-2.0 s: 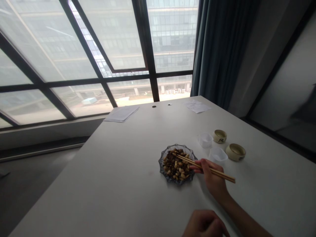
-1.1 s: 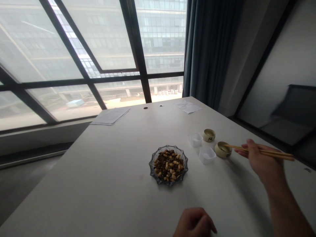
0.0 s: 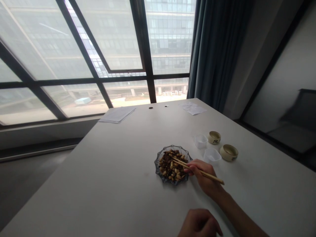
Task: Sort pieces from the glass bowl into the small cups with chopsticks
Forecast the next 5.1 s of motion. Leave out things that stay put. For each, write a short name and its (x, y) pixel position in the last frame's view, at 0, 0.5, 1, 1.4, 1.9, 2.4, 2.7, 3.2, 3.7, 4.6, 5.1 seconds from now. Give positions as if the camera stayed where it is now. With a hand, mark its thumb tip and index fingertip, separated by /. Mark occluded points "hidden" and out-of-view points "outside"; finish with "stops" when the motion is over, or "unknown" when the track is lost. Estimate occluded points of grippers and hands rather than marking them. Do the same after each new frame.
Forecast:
pair of wooden chopsticks: (197, 170) (209, 165) (288, 150) (279, 153) (266, 153) (261, 152) (259, 152) (256, 153) (262, 153) (196, 169) (205, 164)
left hand: (218, 221)/(217, 235) (217, 220)/outside (215, 215)/(215, 233) (210, 207)/(210, 223) (210, 207)/(210, 223) (212, 207)/(211, 224) stops
right hand: (190, 165)/(186, 169) (202, 155)/(197, 159) (289, 135)/(271, 142) (264, 140)/(261, 147) (250, 141)/(251, 148) (247, 139)/(247, 147) (246, 140)/(246, 147) (242, 140)/(242, 148) (248, 139)/(244, 145) (188, 162)/(184, 167) (199, 155)/(194, 159)

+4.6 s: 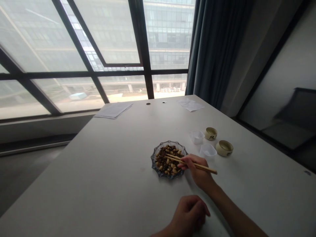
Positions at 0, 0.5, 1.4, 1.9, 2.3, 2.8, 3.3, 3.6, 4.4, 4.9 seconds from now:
pair of wooden chopsticks: (191, 164) (200, 159) (257, 150) (206, 161) (190, 165) (188, 167) (231, 151) (270, 152) (215, 158) (193, 168)
left hand: (206, 199)/(206, 216) (206, 201)/(206, 215) (204, 199)/(206, 216) (205, 199)/(206, 216) (205, 206)/(205, 223) (204, 203)/(205, 222) (204, 203)/(204, 220) (204, 202)/(203, 219) (204, 203)/(203, 220) (205, 205)/(204, 222)
right hand: (184, 157)/(180, 162) (195, 150)/(190, 154) (245, 137)/(242, 143) (199, 153)/(193, 158) (182, 158)/(179, 163) (180, 160)/(177, 163) (223, 138)/(217, 143) (257, 139)/(253, 145) (208, 148)/(201, 154) (185, 160)/(182, 167)

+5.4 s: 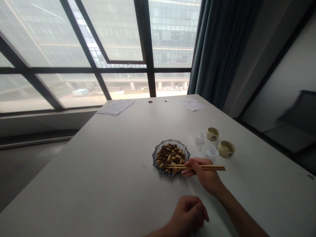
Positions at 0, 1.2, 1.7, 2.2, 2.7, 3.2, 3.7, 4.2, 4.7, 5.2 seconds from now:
pair of wooden chopsticks: (195, 167) (266, 153) (260, 152) (233, 156) (204, 166) (199, 171) (204, 166) (258, 152) (268, 154) (277, 157)
right hand: (188, 159)/(185, 166) (251, 141)/(251, 147) (246, 140)/(244, 146) (225, 146)/(217, 151) (194, 159)/(192, 167) (187, 166)/(186, 176) (196, 157)/(191, 163) (246, 139)/(239, 143) (254, 144)/(250, 148) (262, 147)/(258, 150)

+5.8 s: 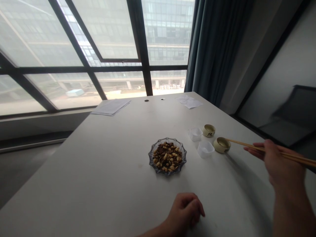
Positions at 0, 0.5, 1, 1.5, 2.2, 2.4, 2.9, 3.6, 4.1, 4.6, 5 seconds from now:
pair of wooden chopsticks: (273, 152) (196, 166) (191, 170) (190, 169) (241, 150) (266, 151) (262, 151) (191, 167) (198, 160) (270, 150) (254, 150)
right hand: (261, 140)/(256, 145) (187, 160)/(184, 169) (181, 165)/(180, 175) (181, 162)/(178, 169) (231, 138)/(224, 143) (250, 137)/(247, 144) (246, 136)/(240, 141) (183, 159)/(180, 166) (194, 150)/(188, 157) (258, 135)/(250, 141) (241, 139)/(238, 144)

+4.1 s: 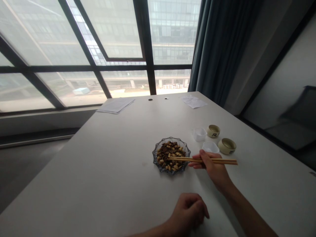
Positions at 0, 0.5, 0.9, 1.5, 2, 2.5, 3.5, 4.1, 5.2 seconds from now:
pair of wooden chopsticks: (203, 160) (279, 153) (261, 152) (246, 153) (195, 168) (195, 168) (197, 169) (200, 164) (261, 152)
right hand: (199, 150)/(193, 157) (267, 136)/(258, 142) (247, 140)/(244, 145) (236, 139)/(227, 143) (186, 160)/(183, 167) (185, 159)/(182, 167) (186, 159)/(183, 166) (193, 155)/(188, 162) (245, 141)/(244, 146)

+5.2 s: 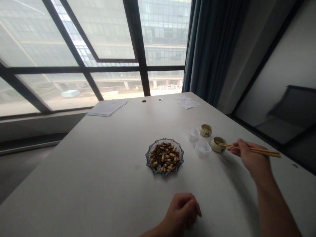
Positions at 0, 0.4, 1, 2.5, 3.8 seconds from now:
pair of wooden chopsticks: (249, 149) (248, 148) (208, 160) (187, 166) (193, 173)
right hand: (235, 139)/(234, 144) (234, 137)/(234, 142) (200, 150)/(195, 156) (182, 159)/(178, 165) (183, 169)/(179, 175)

